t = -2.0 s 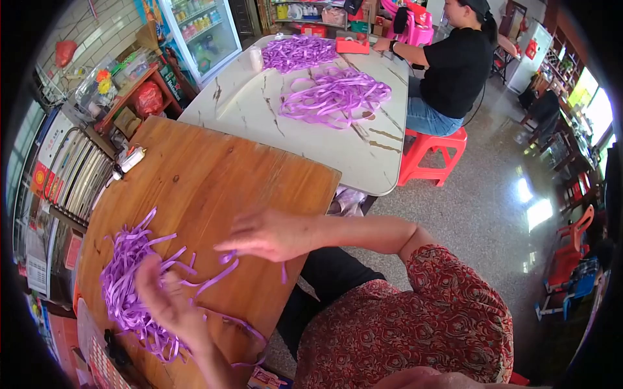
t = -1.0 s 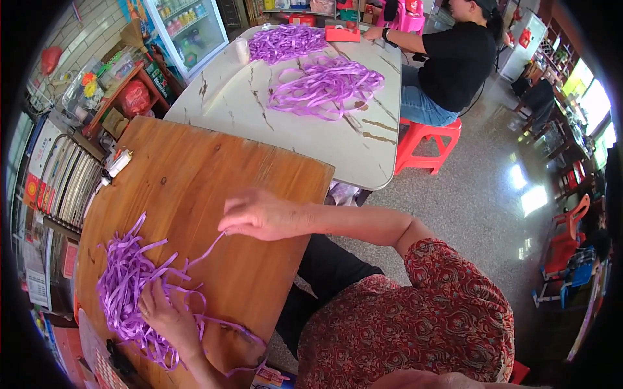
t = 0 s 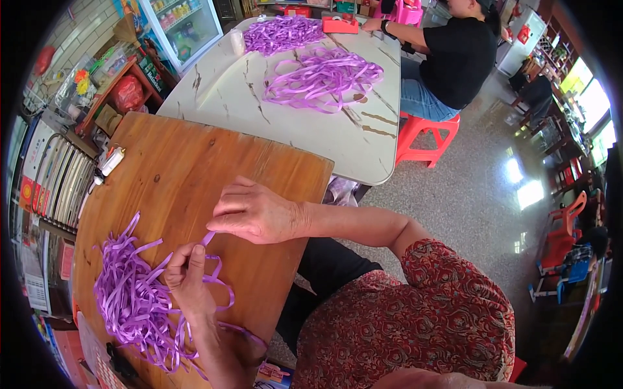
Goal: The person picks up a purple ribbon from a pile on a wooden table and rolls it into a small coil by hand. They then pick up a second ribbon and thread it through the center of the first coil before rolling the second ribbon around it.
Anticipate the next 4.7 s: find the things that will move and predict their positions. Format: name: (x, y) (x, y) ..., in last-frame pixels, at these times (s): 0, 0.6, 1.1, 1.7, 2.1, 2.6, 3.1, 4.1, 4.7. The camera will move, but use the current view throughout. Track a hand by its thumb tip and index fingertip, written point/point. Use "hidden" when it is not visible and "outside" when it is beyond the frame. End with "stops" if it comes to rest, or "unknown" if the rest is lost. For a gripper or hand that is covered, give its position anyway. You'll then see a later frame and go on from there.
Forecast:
purple ribbon with clasp ends: (214, 267) (210, 235) (212, 245) (224, 244) (227, 242) (228, 247) (229, 240) (222, 245) (232, 279)
left hand: (198, 248)/(200, 247) (206, 252)/(206, 243) (207, 251)/(216, 241) (220, 249)/(227, 244) (221, 251)/(226, 244) (230, 253)/(228, 249) (230, 252)/(221, 244) (220, 252)/(219, 247) (226, 258)/(225, 252)
right hand: (231, 230)/(216, 227) (229, 216)/(214, 213) (224, 230)/(205, 234) (238, 242)/(216, 236) (245, 229)/(234, 230) (258, 231)/(245, 235) (242, 244)/(226, 241) (233, 253)/(221, 237) (243, 257)/(231, 252)

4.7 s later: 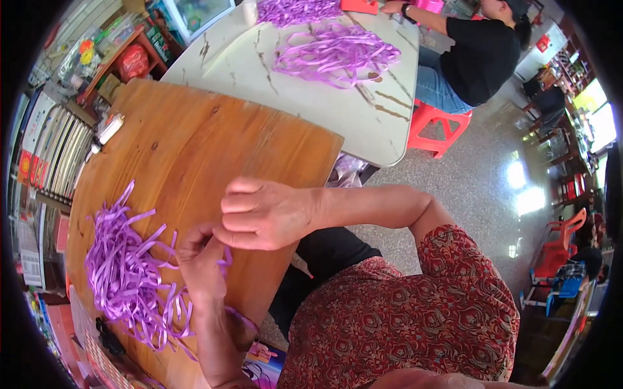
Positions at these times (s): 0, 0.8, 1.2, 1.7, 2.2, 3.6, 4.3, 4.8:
purple ribbon with clasp ends: (226, 257) (218, 213) (217, 215) (218, 216) (219, 217) (234, 211) (223, 237) (255, 198)
left hand: (221, 232)/(220, 227) (218, 216)/(218, 215) (220, 218)/(218, 218) (212, 224)/(214, 215) (211, 223)/(218, 216) (228, 223)/(229, 216) (239, 221)/(241, 222) (248, 221)/(238, 212)
right hand: (240, 233)/(227, 227) (237, 215)/(226, 205) (230, 213)/(225, 208) (227, 206)/(227, 212) (230, 215)/(229, 213) (243, 206)/(238, 201) (257, 216)/(244, 209) (286, 152)/(275, 149)

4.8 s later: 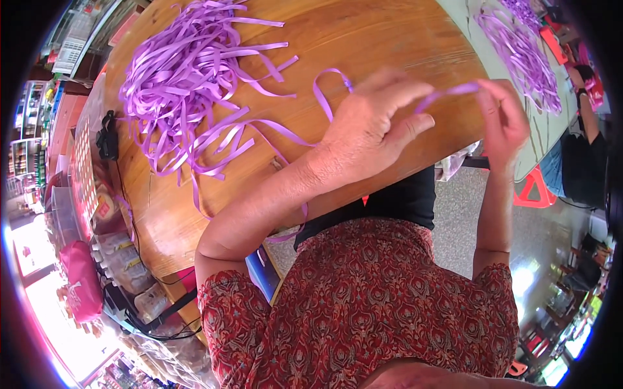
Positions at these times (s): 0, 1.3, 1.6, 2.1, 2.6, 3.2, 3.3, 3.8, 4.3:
purple ribbon with clasp ends: (433, 97) (388, 81) (377, 85) (329, 81) (325, 79) (328, 68) (333, 73) (327, 106) (326, 103)
left hand: (421, 110)/(421, 93) (375, 79)/(374, 74) (348, 98)/(338, 94) (211, 141)/(205, 133) (159, 147)/(157, 144) (108, 143)/(120, 136) (104, 136)/(122, 134) (187, 87)/(208, 72) (267, 89)/(273, 58)
right hand: (481, 91)/(476, 79) (389, 84)/(382, 67) (426, 77)/(417, 66) (530, 68)/(529, 61) (533, 81)/(530, 73) (515, 80)/(511, 70) (514, 80)/(511, 67) (506, 69)/(503, 56) (389, 80)/(369, 54)

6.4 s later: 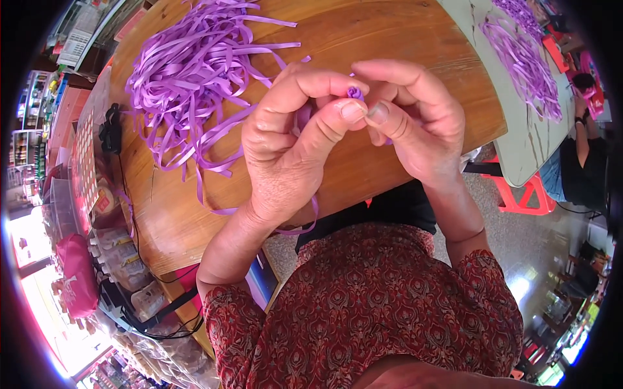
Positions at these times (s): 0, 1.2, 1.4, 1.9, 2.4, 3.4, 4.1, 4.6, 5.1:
purple ribbon with clasp ends: (355, 94) (338, 118) (321, 124) (312, 115) (361, 77) (348, 66) (353, 74) (349, 83) (351, 91)
left hand: (353, 111)/(352, 90) (214, 76)/(306, 45) (205, 90)/(300, 43) (217, 88)/(302, 43) (341, 84)/(341, 64) (337, 84)/(336, 65) (343, 87)/(341, 67) (341, 93)/(339, 77) (343, 102)/(345, 86)
right hand: (370, 111)/(359, 68) (341, 128)/(342, 107) (326, 133)/(327, 111) (324, 125)/(321, 110) (373, 83)/(371, 63) (373, 67)/(371, 45) (363, 80)/(362, 60) (359, 91)/(357, 70) (367, 102)/(358, 80)

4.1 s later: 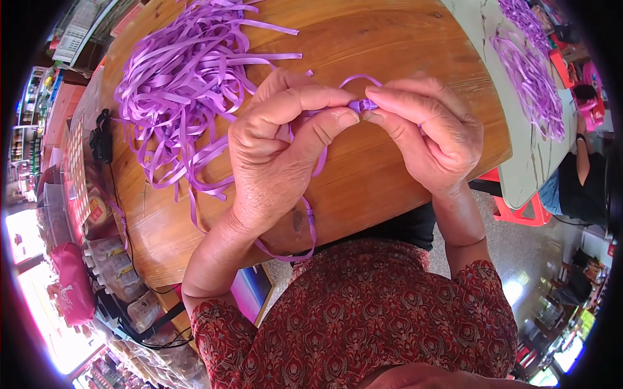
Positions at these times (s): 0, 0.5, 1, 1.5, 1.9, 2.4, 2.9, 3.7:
purple ribbon with clasp ends: (362, 105) (358, 115) (359, 123) (371, 118) (368, 121) (361, 124) (367, 128) (373, 114)
left hand: (349, 118)/(349, 97) (347, 124)/(347, 109) (348, 134)/(353, 119) (350, 132)/(353, 118) (350, 133)/(353, 120) (347, 136)/(351, 122) (363, 138)/(362, 125) (353, 127)/(358, 112)
right hand: (373, 111)/(375, 91) (367, 123)/(368, 102) (375, 134)/(368, 113) (376, 131)/(377, 99) (380, 132)/(378, 110) (377, 129)/(373, 115) (380, 130)/(378, 117) (385, 122)/(383, 96)

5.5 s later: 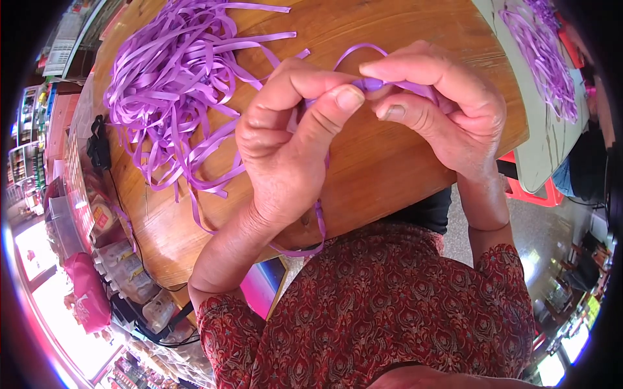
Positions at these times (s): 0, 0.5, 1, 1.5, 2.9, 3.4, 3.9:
purple ribbon with clasp ends: (370, 86) (370, 89) (367, 89) (370, 106) (341, 71) (340, 76) (348, 124)
left hand: (357, 97)/(353, 91) (351, 98)/(351, 86) (360, 101)/(369, 86) (372, 125)/(369, 108) (365, 211)/(345, 177) (370, 202)/(356, 177) (337, 145)/(327, 126)
right hand: (382, 110)/(372, 76) (385, 100)/(379, 66) (388, 96)/(381, 70) (389, 122)/(355, 75) (397, 205)/(379, 158) (383, 217)/(391, 185) (381, 135)/(389, 138)

